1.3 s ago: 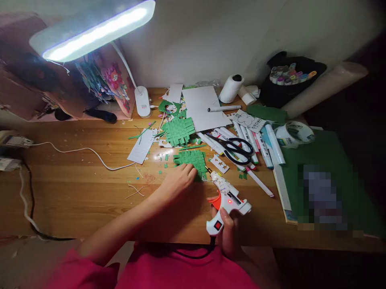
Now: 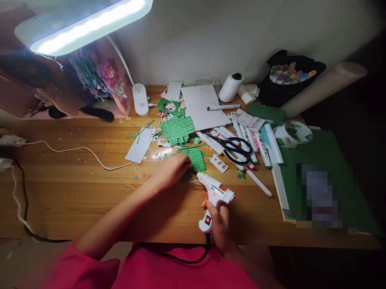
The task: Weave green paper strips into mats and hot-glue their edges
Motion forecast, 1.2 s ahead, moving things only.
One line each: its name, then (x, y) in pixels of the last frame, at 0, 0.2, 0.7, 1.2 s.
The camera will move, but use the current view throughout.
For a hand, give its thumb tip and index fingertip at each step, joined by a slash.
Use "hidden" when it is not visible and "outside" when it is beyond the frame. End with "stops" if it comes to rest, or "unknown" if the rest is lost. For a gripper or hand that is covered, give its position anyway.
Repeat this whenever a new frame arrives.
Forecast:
white hot glue gun with orange trigger: (214, 196) (218, 196) (234, 200) (227, 201)
left hand: (191, 164)/(189, 167) (191, 169)/(190, 170) (197, 180)/(193, 176) (200, 169)/(195, 168)
right hand: (208, 201)/(204, 206) (211, 202)/(208, 204) (224, 203)/(223, 211) (217, 205)/(215, 216)

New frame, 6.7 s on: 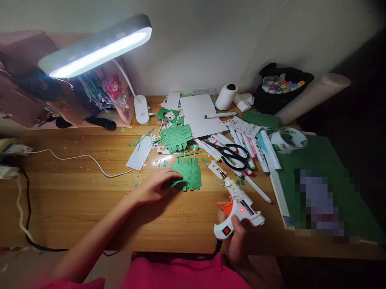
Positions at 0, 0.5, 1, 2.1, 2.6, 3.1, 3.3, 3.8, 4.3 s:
white hot glue gun with orange trigger: hidden (215, 210) hidden hidden (210, 210) (220, 211) (228, 211) (231, 211) (224, 214)
left hand: (176, 189)/(183, 179) (179, 189)/(180, 186) (185, 191)/(181, 186) (184, 178)/(183, 179) (183, 179)/(183, 180) (185, 184)/(184, 185) (185, 186)/(185, 185) (189, 189)/(186, 185) (192, 181)/(190, 183)

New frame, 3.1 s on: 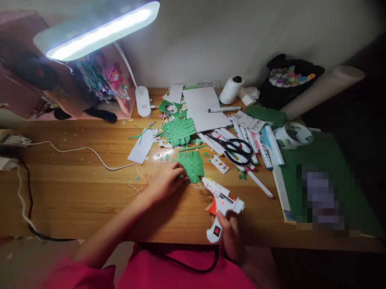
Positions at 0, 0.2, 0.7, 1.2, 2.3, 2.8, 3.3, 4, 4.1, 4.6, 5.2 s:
white hot glue gun with orange trigger: (223, 205) (230, 204) (233, 205) (227, 208) (221, 203) (231, 208) (241, 212) (226, 204) (226, 204) (227, 203) (236, 203)
left hand: (187, 178)/(187, 178) (187, 180)/(187, 179) (192, 183)/(189, 179) (194, 175)/(193, 177) (195, 175)/(193, 176) (194, 176)/(194, 178) (201, 180)/(199, 177) (200, 172)/(199, 174) (200, 172)/(199, 174) (200, 174)/(199, 176) (200, 178)/(202, 180)
right hand: (215, 209)/(211, 212) (221, 210)/(215, 213) (224, 209)/(217, 215) (218, 213)/(216, 223) (215, 210)/(212, 218) unknown

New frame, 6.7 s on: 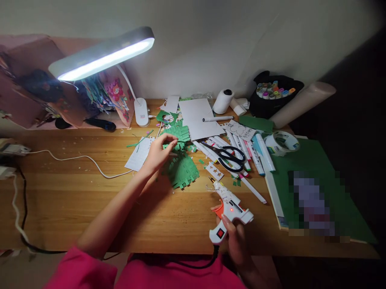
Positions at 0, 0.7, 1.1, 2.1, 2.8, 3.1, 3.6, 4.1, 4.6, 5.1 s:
white hot glue gun with orange trigger: (230, 210) (230, 210) (230, 209) (229, 212) (213, 204) (213, 203) (217, 206) (229, 207) (220, 205) (218, 203)
green woven paper mat: (182, 170) (182, 170) (186, 175) (194, 171) (194, 170) (194, 170) (195, 170) (194, 172) (195, 169) (195, 169)
left hand: (179, 142)/(179, 142) (186, 169)/(192, 160) (191, 168)/(189, 164) (190, 180)/(187, 182) (189, 176)/(188, 178) (189, 176)/(188, 178) (191, 180)/(190, 181) (196, 190)/(191, 183) (193, 176)/(192, 178) (193, 175)/(192, 177)
right hand: (222, 214)/(221, 226) (220, 214)/(218, 221) (220, 214)/(222, 228) (217, 214)/(219, 231) (205, 211)/(205, 218) (206, 209)/(206, 218) (211, 211)/(209, 218) (220, 212)/(218, 219) (213, 210)/(210, 216) (211, 208)/(210, 217)

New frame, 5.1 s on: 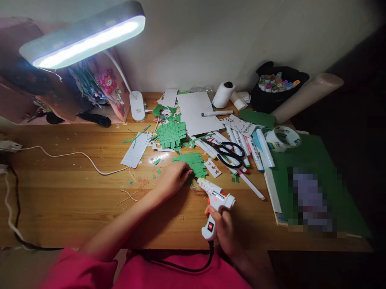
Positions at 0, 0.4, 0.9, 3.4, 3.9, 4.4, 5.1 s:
white hot glue gun with orange trigger: (215, 200) (220, 203) (227, 204) hidden hidden hidden (210, 200)
green woven paper mat: (192, 165) (192, 166) (192, 168) (178, 171) (180, 170) (180, 166) (179, 166)
left hand: (191, 172)/(190, 173) (192, 175)/(191, 177) (192, 182)/(192, 183) (172, 166)/(167, 155) (186, 181)/(183, 172) (186, 171)/(185, 173) (187, 170)/(185, 172)
right hand: (208, 205)/(208, 214) (212, 209)/(210, 213) (218, 210)/(215, 215) unknown

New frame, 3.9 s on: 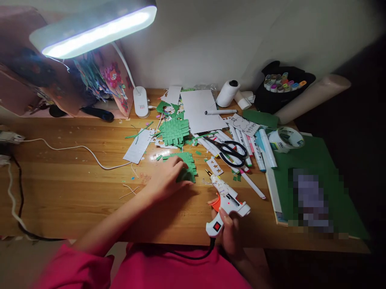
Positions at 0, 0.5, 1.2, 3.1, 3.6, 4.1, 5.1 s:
white hot glue gun with orange trigger: hidden hidden (212, 197) (227, 202) (226, 204) (206, 201) (200, 195)
left hand: (188, 178)/(185, 169) (188, 168)/(187, 170) (189, 167)/(187, 169) (175, 156)/(171, 160) (175, 173)/(170, 158) (180, 173)/(179, 174) (178, 168)/(178, 170)

